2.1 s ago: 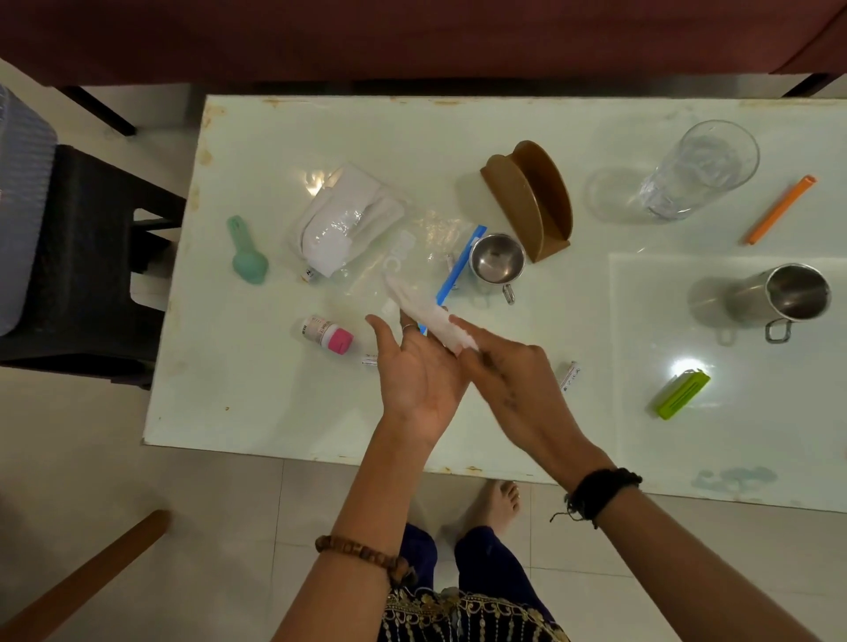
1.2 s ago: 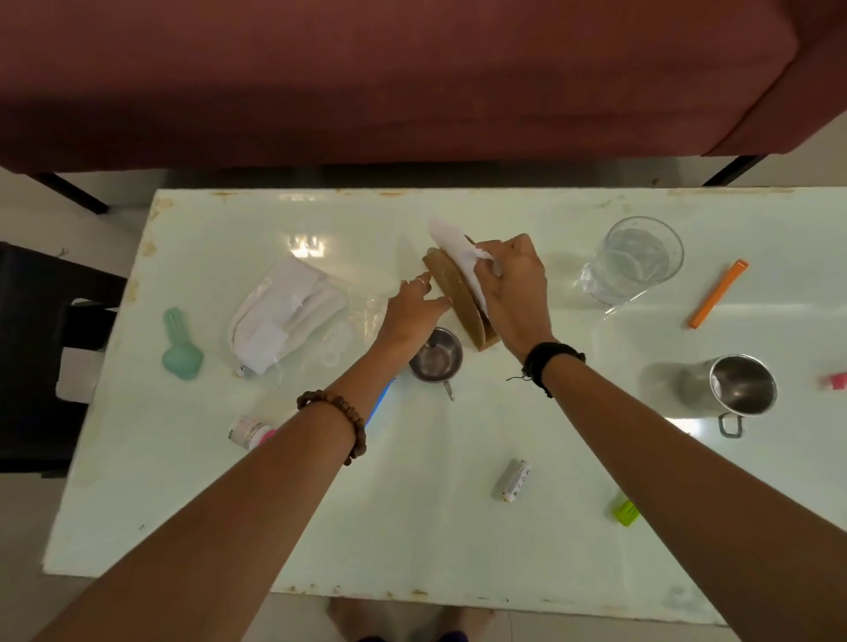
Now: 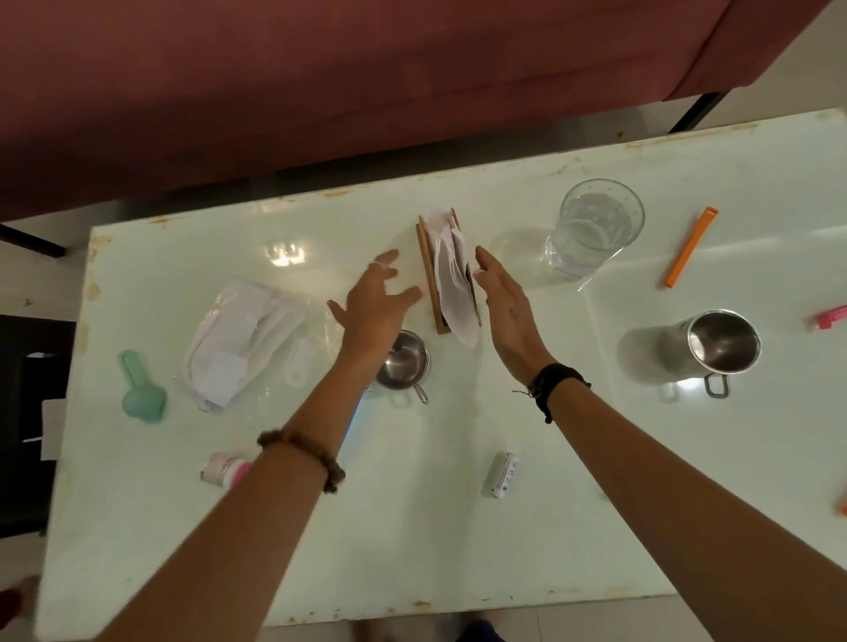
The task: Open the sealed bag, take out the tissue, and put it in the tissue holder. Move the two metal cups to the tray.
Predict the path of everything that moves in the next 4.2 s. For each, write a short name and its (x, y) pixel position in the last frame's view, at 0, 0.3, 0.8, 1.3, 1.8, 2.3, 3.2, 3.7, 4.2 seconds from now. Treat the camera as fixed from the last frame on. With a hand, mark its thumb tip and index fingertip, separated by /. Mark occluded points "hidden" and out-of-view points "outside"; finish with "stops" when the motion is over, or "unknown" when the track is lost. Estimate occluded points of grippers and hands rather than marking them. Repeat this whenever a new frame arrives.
small steel cup: (402, 360) (402, 360) (395, 351) (431, 372) (378, 411) outside outside outside outside
larger steel cup: (716, 343) (716, 343) (716, 343) (714, 339) (587, 386) outside outside outside outside
left hand: (421, 278)/(398, 251) (398, 412)/(394, 409) (419, 367)/(434, 373) (456, 385)/(470, 391) (391, 438)/(408, 432) outside outside outside outside
right hand: (481, 270)/(476, 246) (538, 368)/(531, 353) (668, 405)/(687, 411) (716, 359)/(693, 383) (580, 419)/(563, 452) outside outside outside (53, 388)/(35, 385)

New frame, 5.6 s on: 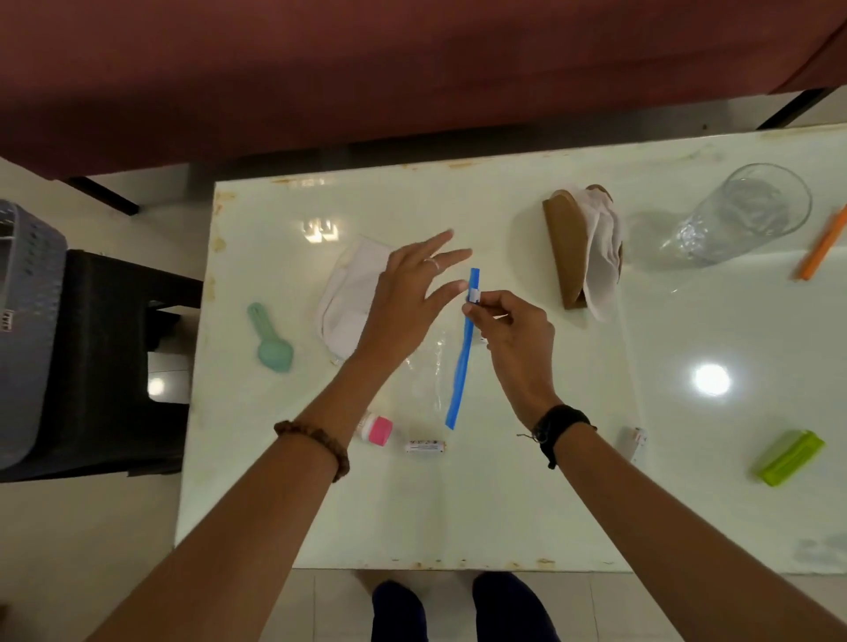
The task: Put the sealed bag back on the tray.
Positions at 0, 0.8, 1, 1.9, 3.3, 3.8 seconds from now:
clear zip bag with blue seal: (404, 331) (306, 268) (300, 271) outside outside outside
left hand: (462, 274)/(469, 250) (234, 172)/(229, 168) (180, 170)/(185, 173) outside outside (1, 305)/outside
right hand: (469, 300)/(466, 302) (363, 330)/(378, 345) (342, 353)/(362, 311) outside outside outside

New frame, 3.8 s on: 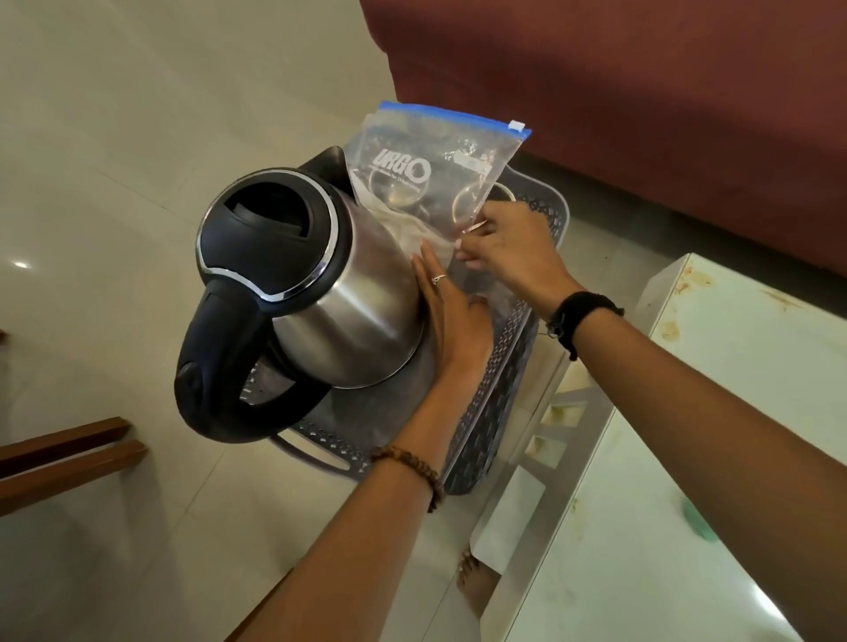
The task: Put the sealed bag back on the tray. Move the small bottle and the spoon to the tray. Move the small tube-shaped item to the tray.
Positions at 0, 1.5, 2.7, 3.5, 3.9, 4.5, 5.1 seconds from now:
small bottle with pink cap: hidden outside (453, 448) (407, 395) stops
mint green spoon: (699, 519) (699, 519) (561, 386) (462, 358) stops
left hand: (478, 299)/(422, 244) outside/(797, 640) (480, 461)/(444, 434) (500, 483)/(481, 442) outside outside outside
right hand: (464, 244)/(456, 235) outside (528, 425)/(570, 402) (558, 435)/(553, 428) outside outside outside

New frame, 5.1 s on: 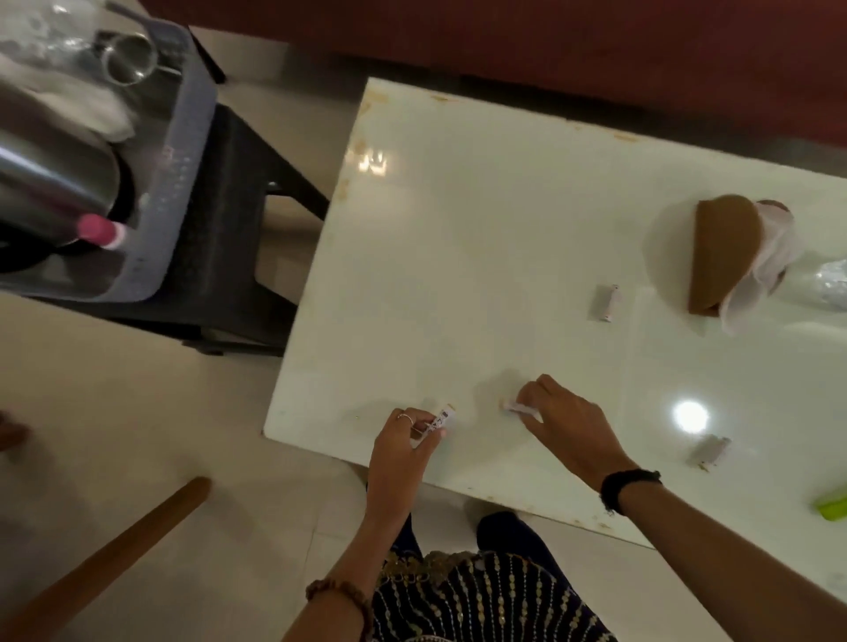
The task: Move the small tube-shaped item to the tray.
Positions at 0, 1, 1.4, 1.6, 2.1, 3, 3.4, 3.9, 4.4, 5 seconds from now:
white battery: (433, 426) (86, 265) (114, 266) hidden hidden hidden hidden (44, 237) hidden hidden
white battery: (521, 409) (117, 247) (117, 261) (117, 261) (117, 261) (117, 261) (117, 261) (117, 261) hidden hidden
white battery: (609, 303) (609, 303) (609, 303) (609, 303) (609, 303) (621, 312) (582, 318) (34, 236) (123, 271) (93, 262)
white battery: (713, 453) (713, 453) (713, 453) (713, 453) (713, 453) (708, 448) (628, 360) (111, 213) (116, 271) (129, 264)
left hand: (441, 428)/(441, 424) (77, 263)/(83, 274) (110, 264)/(93, 272) (110, 263)/(89, 248) (460, 316)/(473, 283) (620, 323)/(632, 315) (585, 338)/(593, 290) (58, 257)/(25, 196) (81, 259)/(91, 255) (81, 250)/(95, 232)
right hand: (522, 408)/(523, 403) (125, 236)/(128, 192) (133, 230)/(126, 198) (114, 232)/(119, 206) (507, 325)/(517, 310) (711, 445)/(717, 431) (637, 359)/(641, 337) (99, 206)/(97, 185) (109, 246)/(108, 242) (113, 230)/(111, 238)

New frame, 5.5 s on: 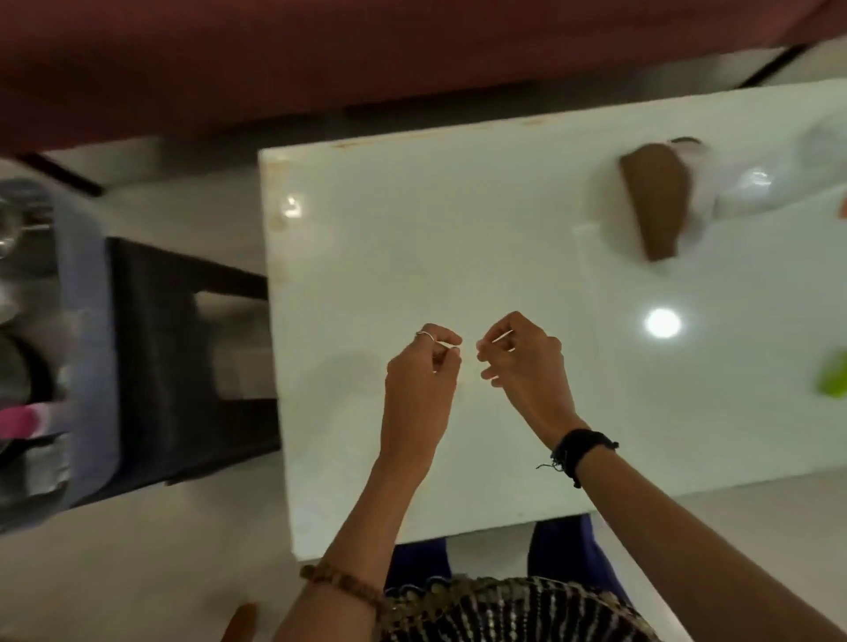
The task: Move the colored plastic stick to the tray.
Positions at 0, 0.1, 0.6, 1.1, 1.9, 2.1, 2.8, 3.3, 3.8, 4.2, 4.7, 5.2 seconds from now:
pink plastic clip stick: outside outside outside outside outside (818, 293) (62, 400) outside outside hidden hidden hidden
lime green plastic clip stick: (835, 375) (835, 375) (835, 375) (835, 375) (842, 375) (828, 352) (167, 349) (58, 448) (71, 431) stops
left hand: (452, 345)/(464, 341) (541, 342)/(553, 340) (804, 342)/(812, 343) outside outside (780, 317)/(809, 309) (113, 431)/(83, 437) outside (97, 415)/(97, 413) (606, 291)/(619, 292) outside outside
right hand: (483, 340)/(485, 344) (573, 337)/(573, 339) outside outside outside outside (114, 331)/(165, 315) outside/(19, 401) (112, 345)/(141, 352) (639, 285)/(637, 302) outside outside

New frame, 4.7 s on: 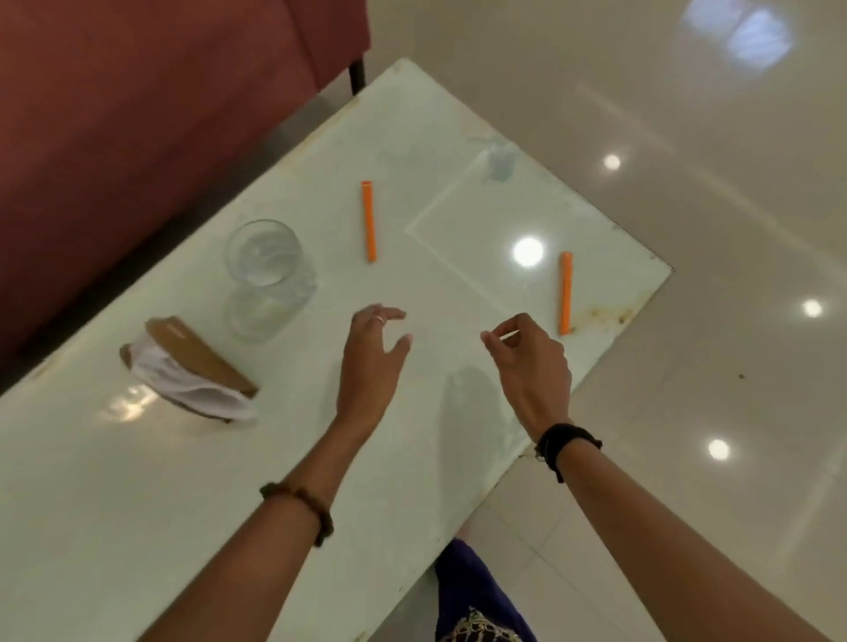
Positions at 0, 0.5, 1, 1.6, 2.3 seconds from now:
orange plastic clip stick: (369, 221) (373, 217) (392, 318) (17, 619) outside
orange plastic clip stick: (565, 293) (563, 289) (507, 316) (115, 552) outside
left hand: (406, 336)/(405, 317) (402, 261)/(391, 238) (390, 355)/(391, 338) outside outside
right hand: (489, 328)/(494, 338) (554, 316)/(576, 317) (503, 348)/(508, 353) (116, 616)/(123, 616) outside

